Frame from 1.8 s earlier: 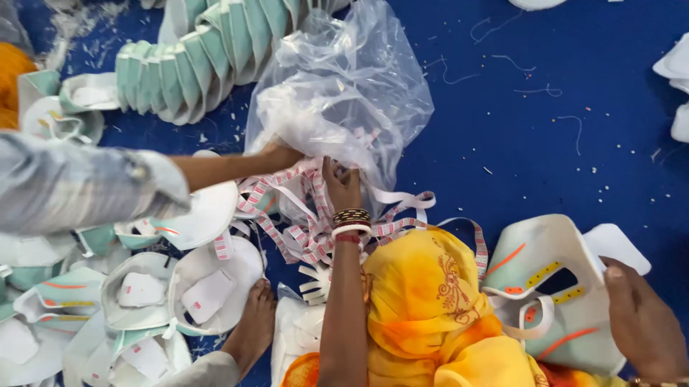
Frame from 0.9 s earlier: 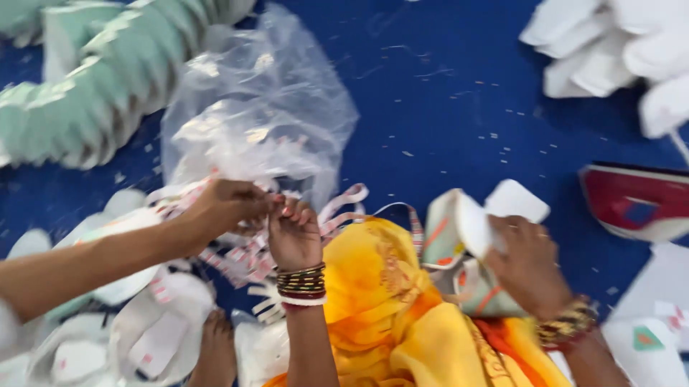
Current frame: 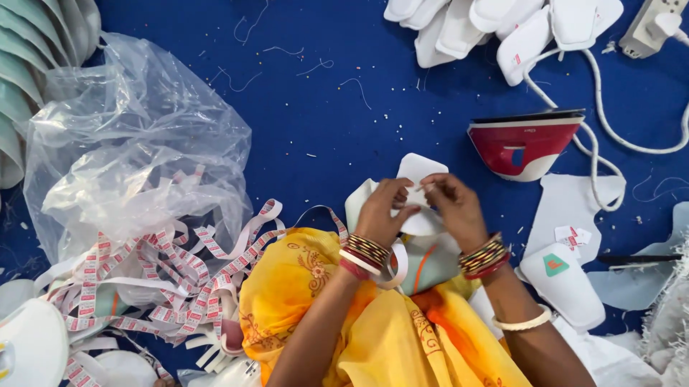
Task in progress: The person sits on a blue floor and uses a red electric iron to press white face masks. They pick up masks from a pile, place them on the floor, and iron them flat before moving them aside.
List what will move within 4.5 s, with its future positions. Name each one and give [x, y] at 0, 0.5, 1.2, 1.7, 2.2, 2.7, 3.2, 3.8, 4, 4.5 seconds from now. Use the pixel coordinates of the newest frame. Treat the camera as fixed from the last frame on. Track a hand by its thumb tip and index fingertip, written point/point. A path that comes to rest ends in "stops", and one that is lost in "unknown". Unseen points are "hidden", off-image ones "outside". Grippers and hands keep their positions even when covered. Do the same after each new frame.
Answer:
red electric iron: [525, 144] [525, 144] [525, 144] [525, 144] [470, 158] [462, 144] [447, 154] [448, 155] [450, 179] [481, 89]
mint and white shoe upper with orange stripes: [411, 236] [412, 236] [415, 235] [418, 236] [417, 237] [414, 229] [418, 235] [425, 238] [424, 234] [422, 229]
small red and white label: [418, 189] [427, 176] [427, 176] [427, 176] [427, 178] hidden hidden hidden hidden [439, 172]
left hand: [415, 205]/[411, 191] [418, 224]/[418, 188] [424, 219]/[418, 173] [427, 219]/[420, 176] [425, 220]/[421, 175] [422, 225]/[422, 206] [420, 224]/[422, 208] [423, 236]/[393, 177] [422, 231]/[381, 172] [394, 197]/[381, 170]
right hand: [427, 191]/[422, 187] [435, 179]/[433, 170] [427, 169]/[424, 158] [507, 196]/[550, 181] [445, 150]/[477, 139] [424, 146]/[452, 139] [412, 151]/[438, 145] [411, 152]/[440, 144] [421, 180]/[448, 171] [467, 113]/[481, 99]

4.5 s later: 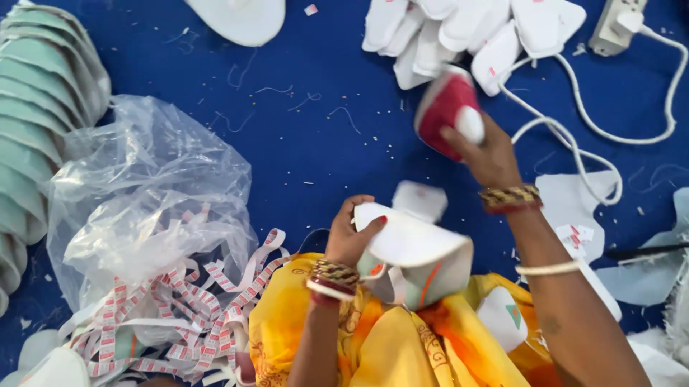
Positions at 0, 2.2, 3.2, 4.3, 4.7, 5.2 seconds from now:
red electric iron: [450, 115] [470, 141] [470, 141] [470, 141] [470, 141] [446, 177]
white fabric piece with green logo: [598, 292] [568, 265] [421, 213] [406, 208] stops
small red and white label: hidden hidden [573, 238] [411, 191] [411, 199] [410, 202]
left hand: [383, 222]/[369, 198] [248, 250]/[242, 229] [414, 225]/[391, 194] [417, 231]/[408, 201] stops
right hand: [439, 138]/[452, 123] [567, 282]/[601, 256] [572, 246]/[578, 239] [411, 195]/[406, 186] [442, 199]/[455, 188] [429, 174]/[452, 162]

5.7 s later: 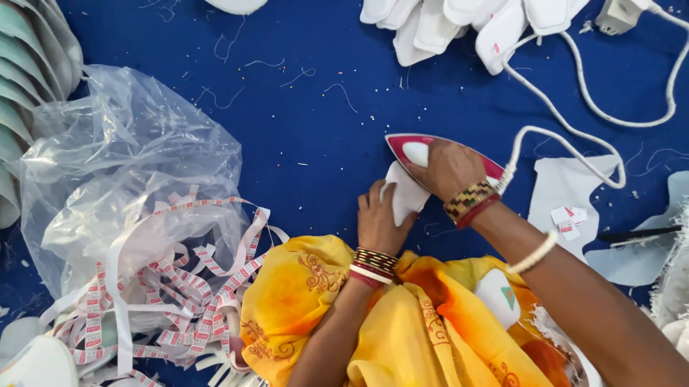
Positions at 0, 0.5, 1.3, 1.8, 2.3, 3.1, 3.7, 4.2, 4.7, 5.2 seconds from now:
red electric iron: [444, 163] [432, 176] [420, 140] [495, 162] [500, 162] [500, 162] [500, 162] [500, 162] [500, 162] [450, 142]
white fabric piece with green logo: [406, 191] [400, 197] [399, 188] outside hidden hidden hidden hidden hidden hidden
white fabric piece with green logo: [497, 298] [497, 298] [497, 298] [497, 298] [492, 299] [392, 188] [398, 184] [389, 182] [394, 183] [396, 184]
small red and white label: hidden hidden hidden hidden hidden hidden [521, 240] [398, 171] stops
left hand: [412, 214]/[397, 182] [410, 216]/[384, 184] [390, 200]/[373, 181] [407, 24]/outside [383, 195]/[387, 185] [389, 200]/[376, 179] [398, 209]/[393, 185] [395, 211]/[393, 177] stops
right hand: [404, 162]/[436, 155] [397, 178]/[426, 168] [400, 134]/[427, 125] [494, 188]/[506, 179] [498, 305]/[501, 269] [514, 241]/[513, 224] [527, 238]/[531, 236] [399, 169]/[405, 163] [443, 218]/[461, 211] [441, 140]/[460, 133]

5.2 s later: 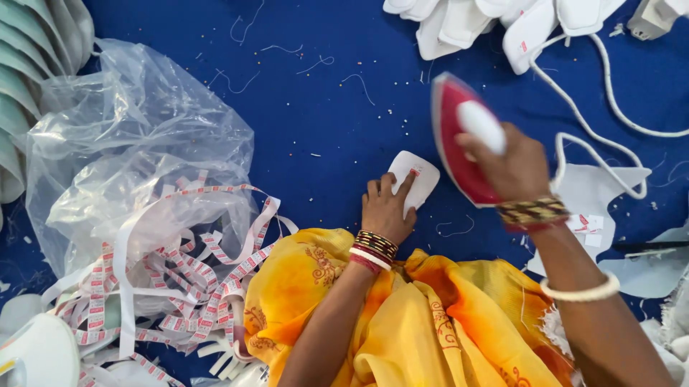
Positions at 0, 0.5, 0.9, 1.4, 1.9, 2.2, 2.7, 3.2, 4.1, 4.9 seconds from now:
red electric iron: [474, 140] [442, 149] [435, 177] [441, 183] [481, 116] [502, 156] [515, 152] stops
white fabric piece with green logo: [412, 181] [412, 180] [404, 193] [402, 196] [396, 159] outside outside hidden hidden hidden
white fabric piece with green logo: hidden hidden hidden hidden hidden hidden hidden hidden [461, 201] [431, 195]
small red and white label: [416, 170] hidden hidden hidden [408, 143] hidden hidden hidden hidden hidden
left hand: [411, 211]/[411, 175] [409, 211]/[405, 181] [411, 208]/[392, 184] [411, 210]/[384, 184] [397, 171]/[375, 152] [433, 1]/outside [396, 195]/[398, 183] [406, 195]/[406, 183] [473, 234]/[446, 191] [424, 227]/[422, 197]
right hand: [468, 137]/[485, 131] [411, 146]/[443, 136] [406, 174]/[433, 161] [412, 181]/[437, 165] [478, 147]/[494, 135] [504, 187]/[521, 167] [673, 301]/[674, 295] outside [563, 242]/[565, 235] [510, 226]/[500, 219]

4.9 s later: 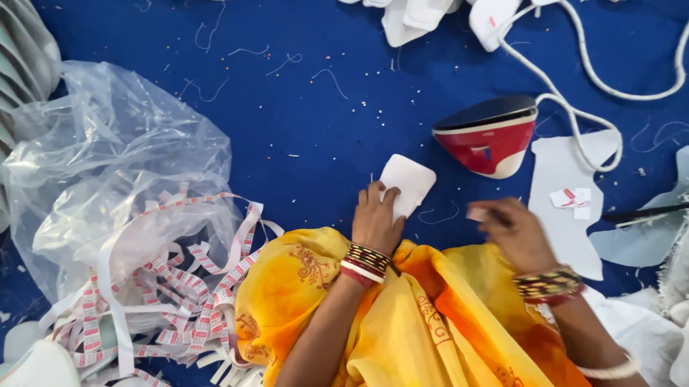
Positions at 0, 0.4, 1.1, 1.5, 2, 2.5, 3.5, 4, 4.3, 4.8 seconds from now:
red electric iron: [488, 137] [488, 137] [488, 137] [444, 155] [430, 153] [418, 162] [508, 138] stops
white fabric piece with green logo: [406, 186] [401, 186] [402, 184] [404, 187] [401, 189] [399, 194] outside [434, 2] stops
small red and white label: [477, 214] [408, 180] [402, 173] [403, 178] [403, 176] hidden hidden hidden hidden hidden
left hand: [402, 219]/[397, 189] [398, 220]/[399, 184] [398, 223]/[399, 179] [399, 224]/[402, 181] [397, 224]/[391, 195] [399, 219]/[381, 195] [412, 23]/outside [375, 201]/[379, 186] [383, 197]/[386, 181] [410, 212]/[416, 209]
right hand: [486, 210]/[476, 203] [413, 172]/[410, 163] [468, 181]/[504, 167] [421, 152]/[455, 139] [396, 156]/[426, 143] [386, 166]/[411, 152] [498, 166]/[517, 145] [613, 284]/[616, 281] unknown

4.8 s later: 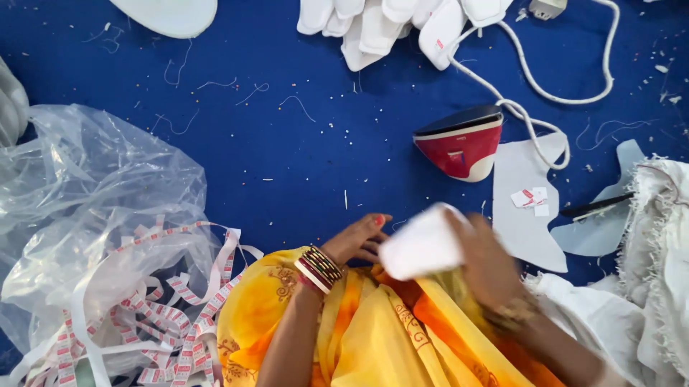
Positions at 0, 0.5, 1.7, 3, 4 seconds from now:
red electric iron: [461, 143] [461, 143] [461, 143] [384, 162] [382, 185]
white fabric piece with green logo: [424, 243] [360, 194] [352, 189] [359, 194] [350, 207]
small red and white label: hidden [516, 200] [363, 182] hidden hidden
left hand: [379, 221]/[385, 217] [364, 211]/[336, 188] [362, 214]/[359, 187] [358, 220]/[354, 202] [358, 218]/[330, 197]
right hand: [474, 260]/[457, 212] [526, 196]/[531, 187] [371, 182]/[374, 173] [352, 167]/[383, 160] [355, 191]/[380, 179]

